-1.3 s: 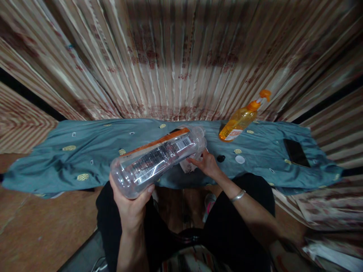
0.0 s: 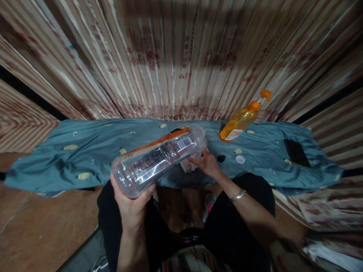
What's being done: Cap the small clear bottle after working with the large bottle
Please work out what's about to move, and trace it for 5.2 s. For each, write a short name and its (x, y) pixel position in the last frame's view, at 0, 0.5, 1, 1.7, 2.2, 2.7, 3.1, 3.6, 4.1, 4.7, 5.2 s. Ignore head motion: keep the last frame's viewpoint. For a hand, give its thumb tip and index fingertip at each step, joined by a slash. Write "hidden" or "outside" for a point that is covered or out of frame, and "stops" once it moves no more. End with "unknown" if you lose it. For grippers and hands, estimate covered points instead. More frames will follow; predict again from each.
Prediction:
large clear bottle with orange and silver label: (157, 159) (156, 160) (157, 159) (157, 159) (158, 159) (159, 155) (160, 155) (161, 155) (163, 154) (161, 159) (159, 159)
left hand: (156, 183)/(121, 159) (156, 183)/(121, 159) (156, 183)/(121, 160) (156, 183)/(121, 160) (156, 182)/(124, 160) (151, 178)/(127, 157) (150, 177)/(130, 159) (151, 179)/(130, 159) (152, 178)/(134, 160) (152, 184)/(131, 163) (153, 182)/(131, 162)

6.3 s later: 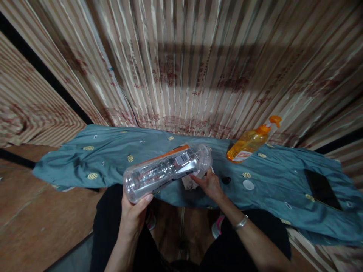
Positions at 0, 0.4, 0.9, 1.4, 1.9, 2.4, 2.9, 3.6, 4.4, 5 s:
large clear bottle with orange and silver label: (162, 172) (162, 172) (160, 171) (159, 170) (159, 168) (158, 169) (157, 169) stops
left hand: (151, 192)/(138, 171) (151, 192)/(138, 170) (149, 190)/(136, 170) (149, 189)/(132, 167) (148, 188)/(138, 170) (146, 188)/(136, 170) (146, 188)/(137, 174) (147, 185)/(136, 169) (148, 185)/(132, 164) (147, 184)/(133, 164)

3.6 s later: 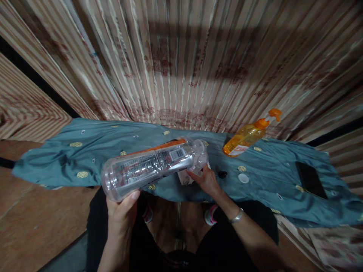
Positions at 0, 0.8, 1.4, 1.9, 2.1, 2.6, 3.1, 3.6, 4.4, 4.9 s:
left hand: (140, 186)/(128, 168) (140, 186)/(123, 164) (140, 185)/(123, 164) (138, 185)/(124, 167) (138, 185)/(124, 165) (140, 184)/(122, 162) (140, 184)/(124, 162) (140, 184)/(124, 163) (142, 184)/(119, 158) (141, 184)/(123, 161)

